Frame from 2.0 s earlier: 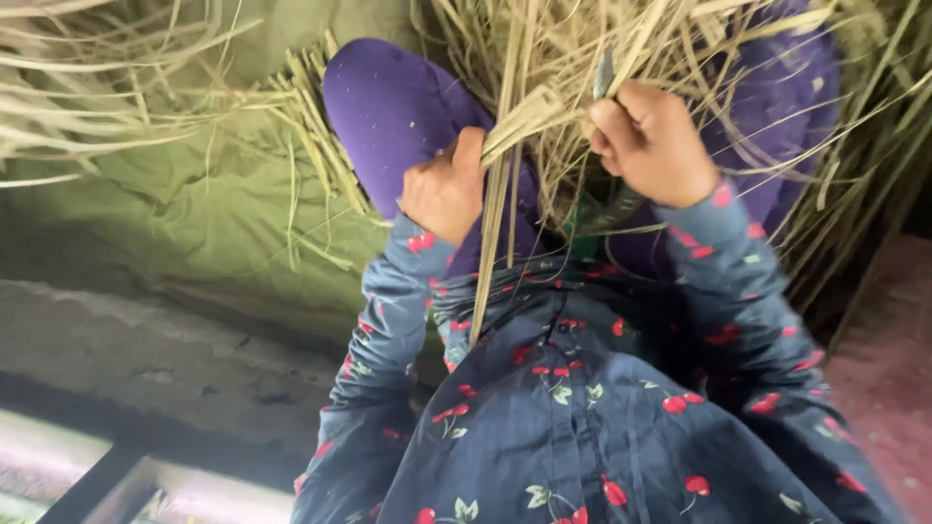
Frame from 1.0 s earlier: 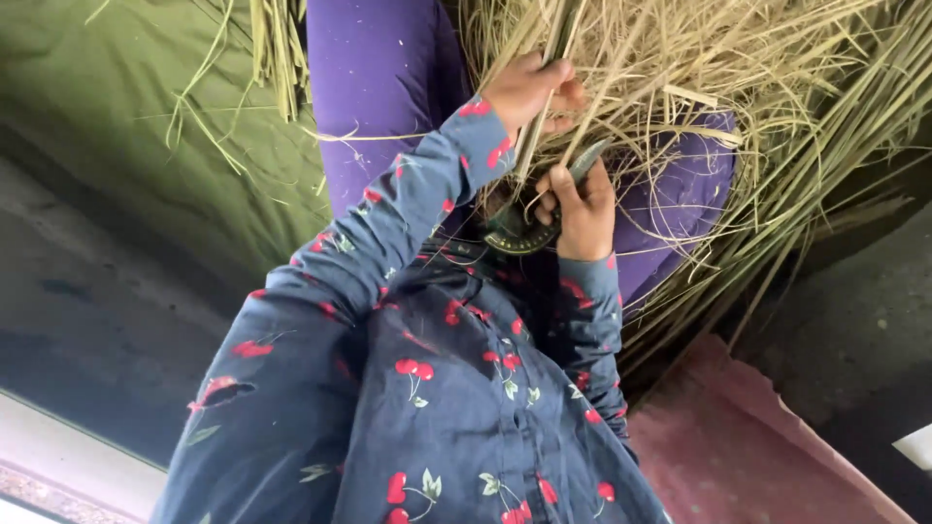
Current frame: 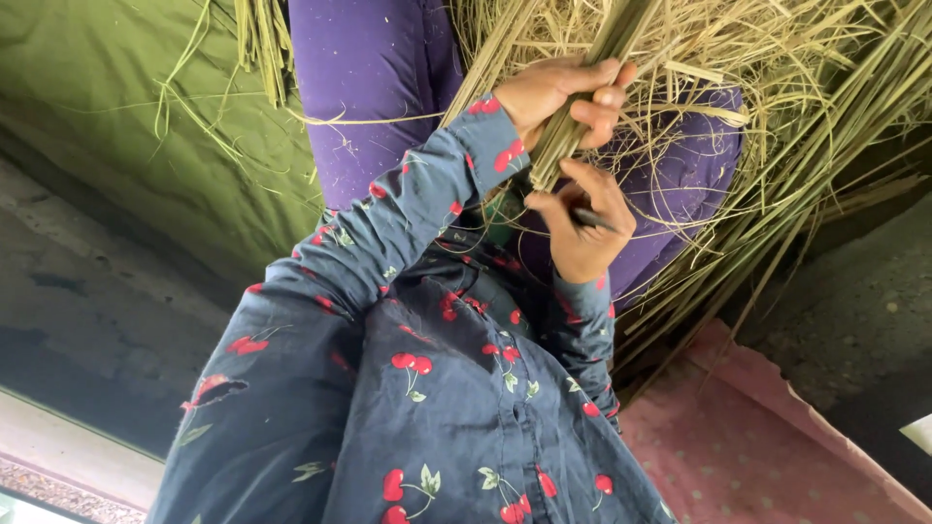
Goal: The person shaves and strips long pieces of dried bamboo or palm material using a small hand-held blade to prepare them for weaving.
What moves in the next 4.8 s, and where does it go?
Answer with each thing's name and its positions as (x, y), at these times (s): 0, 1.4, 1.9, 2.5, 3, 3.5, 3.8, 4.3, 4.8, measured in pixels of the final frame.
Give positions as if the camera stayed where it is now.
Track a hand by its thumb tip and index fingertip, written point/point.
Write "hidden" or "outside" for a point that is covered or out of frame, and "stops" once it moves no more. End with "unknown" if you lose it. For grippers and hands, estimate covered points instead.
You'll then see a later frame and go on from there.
curved knife with dark handle: (580, 215) (590, 209) (572, 221) (573, 227) (713, 179) (693, 187) (678, 186) (658, 238) (759, 155)
bundle of short bamboo strips: (585, 90) (583, 93) (583, 83) (608, 105) (561, 145) (555, 151) (544, 150) (548, 178) (492, 173)
long bamboo strip: hidden hidden hidden hidden (869, 150) (871, 154) (860, 166) (714, 165) hidden
left hand: (609, 61)/(630, 71) (603, 80)/(622, 108) (600, 76)/(618, 82) (616, 107)/(627, 109) (555, 148)/(569, 123) (544, 164)/(565, 132) (526, 162)/(547, 137) (548, 151)/(583, 149) (483, 154)/(495, 152)
right hand: (533, 193)/(568, 165) (561, 183)/(578, 164) (545, 199)/(555, 184) (527, 212)/(567, 193) (730, 171)/(697, 177) (755, 162)/(651, 176) (732, 161)/(650, 189) (695, 212)/(631, 214) (832, 105)/(804, 75)

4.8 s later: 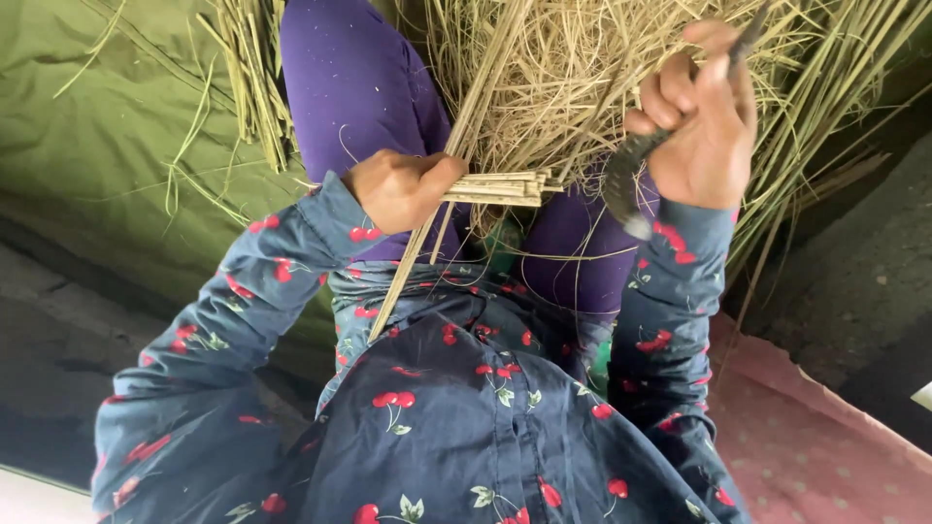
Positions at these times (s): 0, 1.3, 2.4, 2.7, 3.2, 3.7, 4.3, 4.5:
curved knife with dark handle: (677, 119) (658, 164) (582, 122) (615, 124) (588, 139) (595, 174) (582, 126) (527, 151)
bundle of short bamboo strips: (451, 188) (472, 107) (521, 125) (515, 118) (486, 135) (498, 148) (483, 124) (455, 94)
long bamboo strip: hidden (723, 171) (551, 62) (585, 61) (705, 84) (610, 67) hidden hidden
left hand: (441, 173)/(449, 168) (491, 92)/(495, 111) (539, 104)/(539, 122) (523, 146)/(515, 136) (467, 131)/(471, 117) (491, 123)/(483, 121) (488, 125)/(476, 120) (468, 82)/(481, 95)
right hand: (724, 62)/(694, 43) (634, 129)/(649, 126) (563, 69)/(572, 50) (591, 70)/(580, 69) (607, 94)/(576, 129) (609, 120)/(590, 136) (558, 113)/(556, 113) (525, 157)/(527, 167)

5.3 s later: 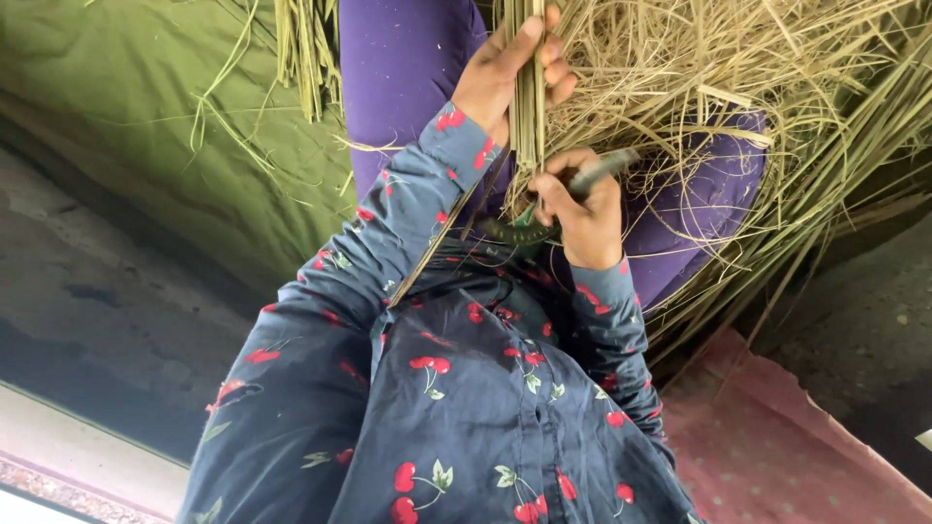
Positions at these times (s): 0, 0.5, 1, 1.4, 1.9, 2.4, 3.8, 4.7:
curved knife with dark handle: (575, 186) (571, 220) (576, 222) (578, 220) (578, 201) (587, 188) (553, 192) (599, 192)
bundle of short bamboo strips: (527, 70) (539, 64) (535, 69) (539, 72) (556, 69) (611, 79) (479, 103) (554, 120)
left hand: (529, 24)/(551, 15) (553, 35)/(577, 11) (552, 33)/(561, 5) (559, 40)/(571, 19) (576, 55)/(581, 4) (610, 132)/(624, 84) (504, 93)/(507, 87) (579, 108)/(577, 109)
right hand: (542, 182)/(551, 169) (540, 199)/(557, 168) (551, 195)/(560, 168) (553, 193)/(563, 167) (561, 181)/(553, 181) (590, 169)/(568, 177) (513, 186)/(518, 174) (553, 175)/(571, 143)

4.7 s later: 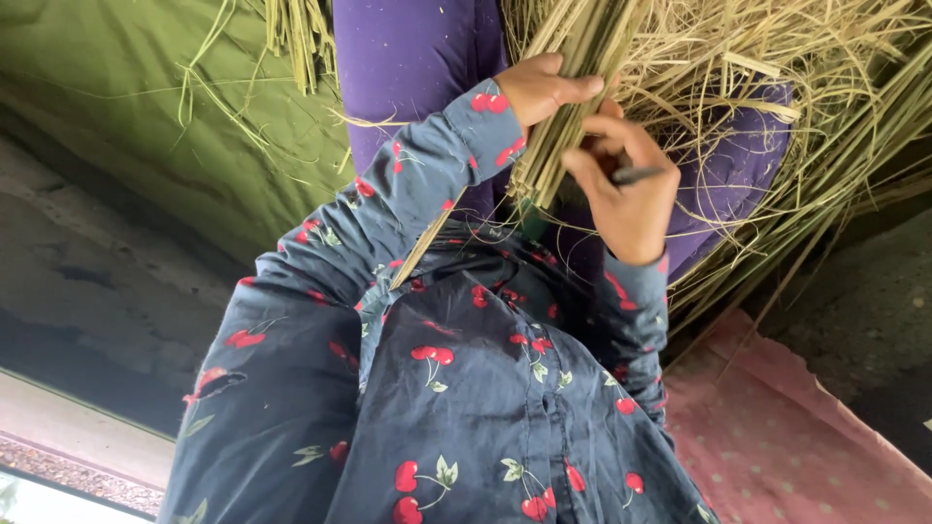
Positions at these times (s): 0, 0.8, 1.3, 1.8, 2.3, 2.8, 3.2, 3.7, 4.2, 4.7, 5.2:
curved knife with dark handle: (615, 176) (592, 216) (631, 120) (654, 143) (652, 217) (687, 132) (679, 105) (618, 148) (647, 101) (647, 98) (595, 218)
bundle of short bamboo strips: (568, 99) (564, 90) (535, 124) (533, 132) (560, 154) (513, 144) (532, 134) (532, 96) (555, 149) (567, 134) (588, 104)
long bamboo strip: hidden hidden (739, 36) (802, 111) (737, 100) (801, 33) (780, 34) (670, 60) (625, 75) hidden hidden
left hand: (596, 85)/(593, 88) (590, 81)/(607, 89) (542, 140)/(544, 137) (537, 139)/(532, 121) (559, 162)/(576, 134) (524, 158)/(520, 141) (526, 138)/(522, 119) (549, 91)/(564, 111) (566, 149)/(568, 166) (596, 113)/(602, 125) (623, 74)/(649, 85)
right hand: (566, 157)/(587, 122) (538, 212)/(564, 170) (646, 110)/(622, 126) (704, 117)/(633, 169) (716, 171)/(638, 223) (718, 74)/(715, 54) (673, 74)/(672, 66) (606, 127)/(606, 117) (642, 53)/(649, 25) (614, 67)/(640, 19) (523, 230)/(568, 162)

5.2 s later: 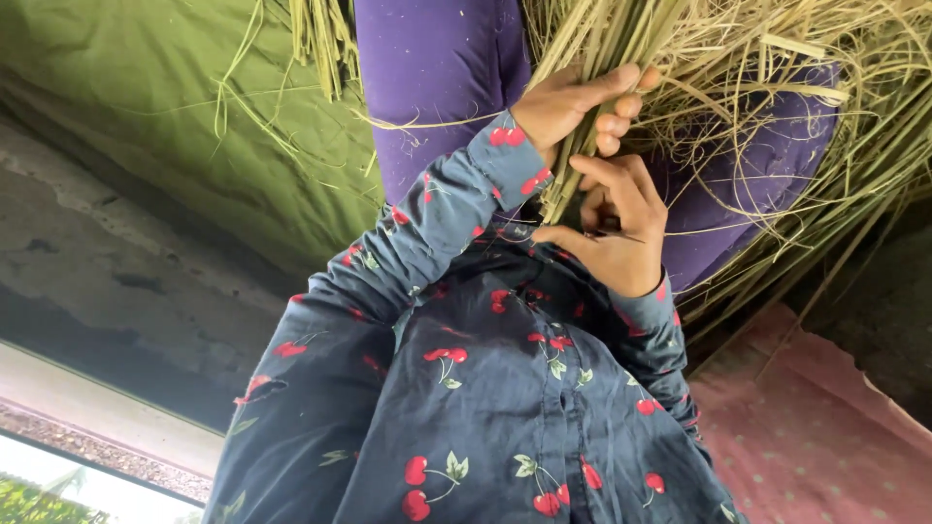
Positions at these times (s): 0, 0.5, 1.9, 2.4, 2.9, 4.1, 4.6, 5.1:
curved knife with dark handle: (604, 221) (601, 223) (657, 100) (637, 115) (636, 116) (657, 132) (662, 145) (671, 110)
bundle of short bamboo strips: (594, 105) (595, 99) (515, 112) (501, 117) (433, 32) (337, 23) stops
long bamboo strip: hidden hidden (729, 21) (751, 55) (690, 68) (738, 85) (764, 96) (796, 72)
left hand: (628, 73)/(657, 81) (613, 90)/(636, 99) (515, 135)/(520, 145) (504, 145)/(502, 155) (450, 56)/(456, 58) (620, 119)/(639, 107) (625, 167)/(604, 163) (561, 91)/(566, 86)
right hand: (533, 236)/(573, 166) (540, 215)/(561, 193) (671, 73)/(640, 81) (632, 92)/(637, 120) (627, 86)/(628, 119) (711, 92)/(635, 144) (710, 120)/(653, 139) (658, 90)/(656, 104)

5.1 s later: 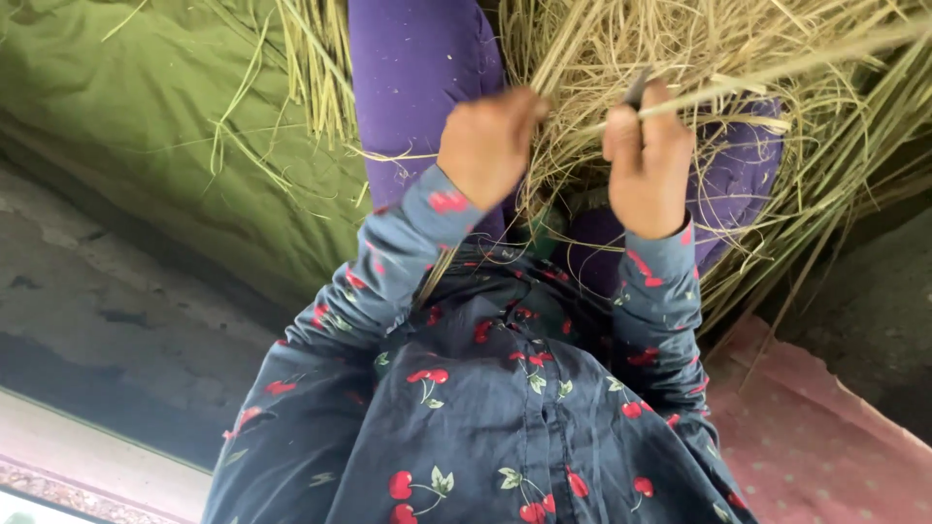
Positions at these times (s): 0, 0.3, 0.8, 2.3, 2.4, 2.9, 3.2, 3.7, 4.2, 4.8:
curved knife with dark handle: (629, 124) (610, 144) (563, 173) (651, 184) (670, 178) (640, 164) (654, 160) (647, 224) (700, 149) (620, 157)
long bamboo strip: (735, 84) (682, 78) (564, 82) (660, 76) (668, 88) (723, 123) (730, 131) (701, 117) (771, 139) (611, 108)
left hand: (528, 112)/(532, 107) (471, 16)/(503, 16) (582, 44)/(598, 32) (601, 122)/(596, 153) (588, 144)/(583, 171) (547, 154)/(534, 173) (547, 160)/(533, 172) (587, 168)/(557, 162) (552, 135)/(527, 139) (580, 81)/(586, 108)
right hand: (616, 107)/(616, 119) (593, 141)/(606, 135) (557, 168)/(566, 163) (671, 160)/(654, 149) (702, 138)/(687, 137) (669, 139)/(623, 140) (684, 133)/(635, 136) (688, 180)/(630, 201) (722, 125)/(710, 118) (576, 146)/(598, 139)

